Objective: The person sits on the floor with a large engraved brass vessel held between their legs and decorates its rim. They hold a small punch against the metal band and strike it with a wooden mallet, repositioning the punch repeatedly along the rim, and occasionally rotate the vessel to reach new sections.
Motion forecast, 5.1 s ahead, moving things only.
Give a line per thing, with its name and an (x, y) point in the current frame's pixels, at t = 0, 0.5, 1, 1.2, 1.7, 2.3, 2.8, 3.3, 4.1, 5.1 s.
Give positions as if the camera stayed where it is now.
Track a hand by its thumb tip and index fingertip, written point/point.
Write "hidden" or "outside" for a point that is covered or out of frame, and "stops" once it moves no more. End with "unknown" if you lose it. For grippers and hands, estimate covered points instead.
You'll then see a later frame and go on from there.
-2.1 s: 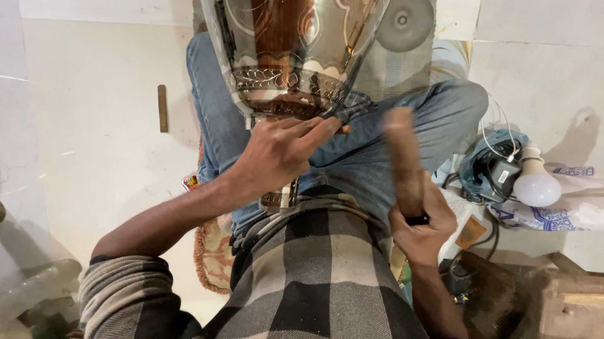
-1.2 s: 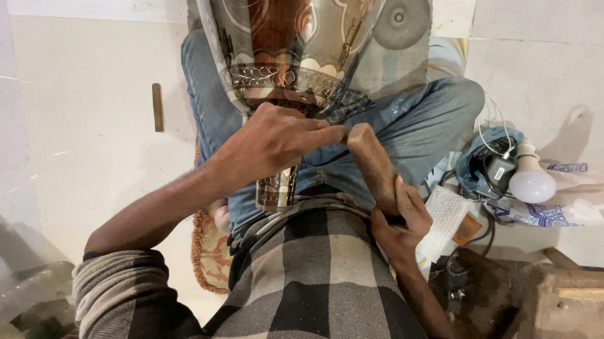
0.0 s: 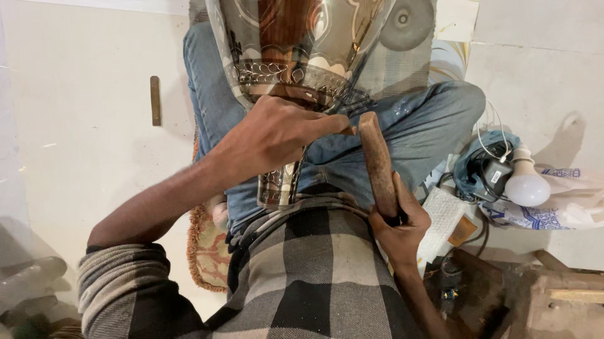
wooden stick mallet: (379, 169) (407, 160) (390, 155) (379, 158) (405, 170) (406, 138) (402, 159) (389, 135) (406, 154) (412, 128)
small metal punch: (347, 131) (340, 128) (335, 126) (333, 119) (339, 135) (330, 118) (340, 132) (320, 124) (334, 133) (334, 124)
left hand: (302, 127)/(345, 122) (298, 124)/(336, 118) (298, 128)/(330, 116) (295, 127)/(327, 114) (302, 122)/(339, 127) (301, 136)/(320, 110) (304, 117)/(342, 124) (294, 126)/(316, 105) (299, 122)/(334, 125) (298, 120)/(327, 115)
right hand: (375, 207)/(394, 174) (391, 190)/(419, 161) (400, 196)/(417, 163) (384, 202)/(399, 163) (395, 191)/(424, 168) (415, 183)/(433, 137) (395, 191)/(419, 159) (429, 176)/(424, 133) (411, 187)/(426, 148) (428, 166)/(434, 119)

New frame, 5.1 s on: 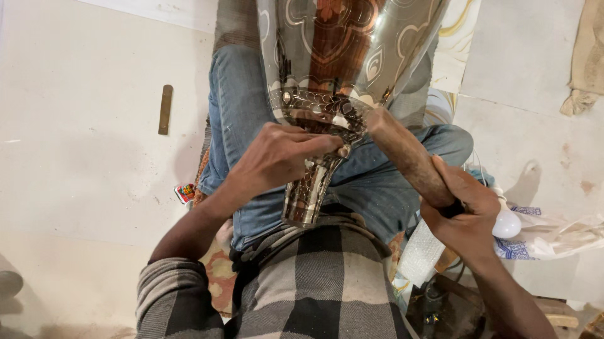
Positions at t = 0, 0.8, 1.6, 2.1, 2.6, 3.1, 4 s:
wooden stick mallet: (412, 162) (403, 153) (400, 141) (406, 150) (414, 123) (401, 134) (366, 107)
small metal punch: (340, 151) (320, 152) (318, 144) (335, 148) (320, 137) (317, 143) (308, 133)
left hand: (305, 144)/(334, 143) (309, 142)/(326, 135) (306, 139)/(321, 130) (309, 142)/(336, 140) (307, 136)/(321, 127) (303, 134)/(322, 134) (303, 130)/(314, 129)
right hand: (424, 197)/(434, 156) (449, 175)/(426, 140) (453, 173)/(422, 129) (444, 183)/(435, 137) (464, 170)/(442, 109) (461, 160)/(421, 123) (425, 153)/(383, 87)

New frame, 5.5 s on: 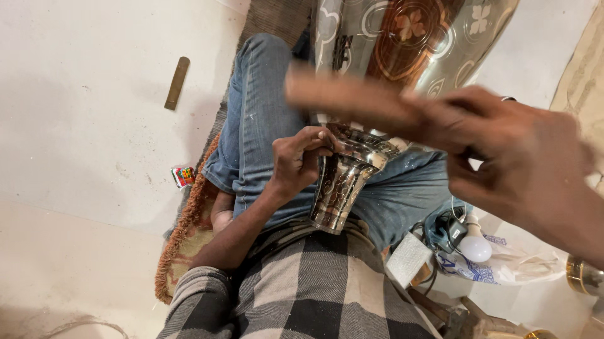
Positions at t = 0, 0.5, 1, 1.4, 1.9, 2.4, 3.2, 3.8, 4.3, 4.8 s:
large engraved brass vessel: (396, 64) (396, 64) (396, 64) (396, 64) (396, 64) (396, 64) (394, 56) (385, 71) (394, 68) (383, 66)
wooden stick mallet: (396, 113) (395, 128) (398, 128) (369, 88) (522, 79) (378, 176) (381, 194) stops
small metal punch: (326, 138) (325, 147) (326, 145) (324, 140) (278, 117) (271, 30) hidden hidden hidden hidden
left hand: (320, 140)/(334, 134) (321, 138)/(334, 143) (319, 137)/(329, 131) (320, 141)/(330, 136) (285, 119)/(281, 112) (267, 9)/(277, 3) outside unknown
right hand: (450, 154)/(408, 104) (450, 163)/(417, 119) (475, 158)/(411, 118) (431, 145)/(381, 64) (475, 136)/(520, 104) (369, 188)/(378, 167) (295, 212)/(318, 180) (326, 230)/(292, 192) (308, 223)/(300, 195) (303, 228)/(289, 200)

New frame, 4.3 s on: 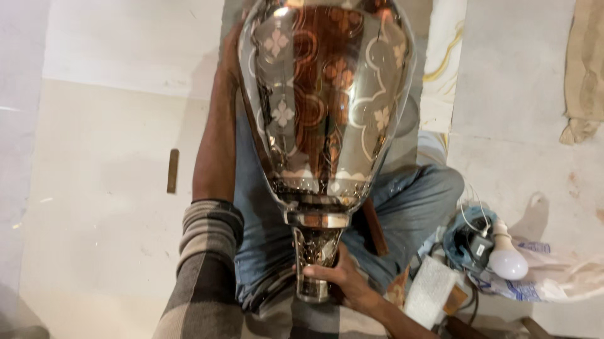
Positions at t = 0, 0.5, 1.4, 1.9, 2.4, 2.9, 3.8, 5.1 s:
wooden stick mallet: (373, 226) (373, 226) (374, 224) (379, 193) (380, 215) (399, 213) (381, 195) (364, 190)
small metal punch: hidden hidden (236, 186) (340, 193) (351, 202) (350, 203) (339, 198) (327, 197)
left hand: outside (260, 7)/(284, 5) (248, 181)/(251, 174) (315, 208)/(343, 184) (313, 200)/(355, 194) (314, 199)/(354, 197) (305, 208)/(340, 193) (305, 204)/(330, 188)
right hand: (309, 268)/(306, 236) (309, 271)/(297, 243) (367, 234)/(402, 203) (363, 219)/(385, 189) (369, 249)/(390, 220) (392, 249)/(407, 220) (389, 234)/(402, 195) (401, 230)/(390, 185)

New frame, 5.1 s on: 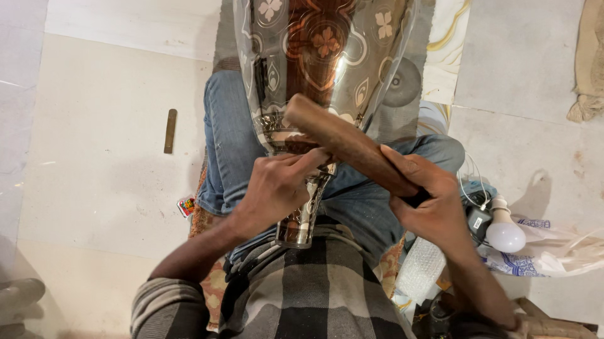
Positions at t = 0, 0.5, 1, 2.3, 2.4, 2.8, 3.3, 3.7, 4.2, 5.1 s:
wooden stick mallet: (361, 153) (380, 177) (357, 149) (337, 151) (342, 141) (370, 152) (368, 167) (347, 143) (363, 157) (346, 150)
small metal punch: (324, 163) (340, 172) (315, 161) (310, 171) (314, 162) (320, 160) (317, 163) (315, 166) (317, 170) hidden
left hand: (302, 170)/(326, 152) (299, 166)/(343, 161) (298, 172)/(313, 149) (299, 168)/(312, 155) (298, 170)/(311, 157) (300, 167)/(317, 152) (303, 168)/(330, 160) (308, 161)/(317, 156) (303, 166)/(321, 159) (310, 161)/(317, 162)
right hand: (397, 198)/(387, 150) (395, 207)/(415, 174) (407, 193)/(387, 147) (403, 186)/(376, 145) (404, 178)/(374, 142) (408, 197)/(398, 146) (413, 200)/(413, 165) (413, 171)/(385, 143) (415, 201)/(393, 149) (409, 170)/(361, 132)

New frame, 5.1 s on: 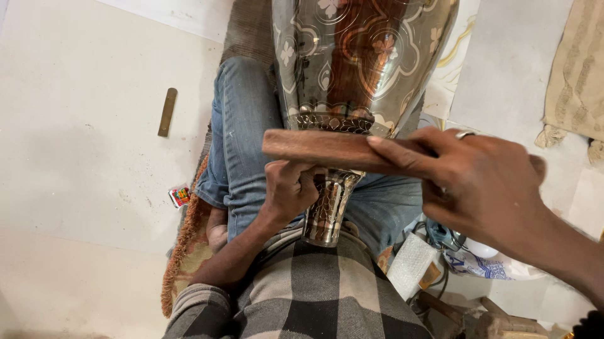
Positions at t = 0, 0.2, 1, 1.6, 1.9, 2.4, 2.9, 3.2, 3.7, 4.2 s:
wooden stick mallet: (363, 153) (365, 160) (365, 155) (365, 155) (375, 153) (367, 155) (340, 134) (362, 154) (405, 154) (360, 200)
small metal punch: hidden hidden hidden hidden (319, 166) (317, 163) (315, 161) (283, 121) (215, 38) hidden
left hand: (317, 160)/(322, 161) (318, 162)/(325, 160) (310, 159)/(321, 162) (316, 159)/(320, 159) (316, 158)/(323, 160) (312, 164)/(320, 166) (311, 161)/(315, 155) (310, 161)/(313, 159) (213, 32)/(217, 18) outside
right hand: (421, 179)/(383, 138) (431, 192)/(393, 142) (436, 188)/(388, 142) (427, 180)/(377, 132) (437, 187)/(395, 139) (428, 181)/(386, 149) (423, 173)/(364, 128) (429, 169)/(376, 132) (389, 188)/(415, 154) (334, 235)/(344, 199)

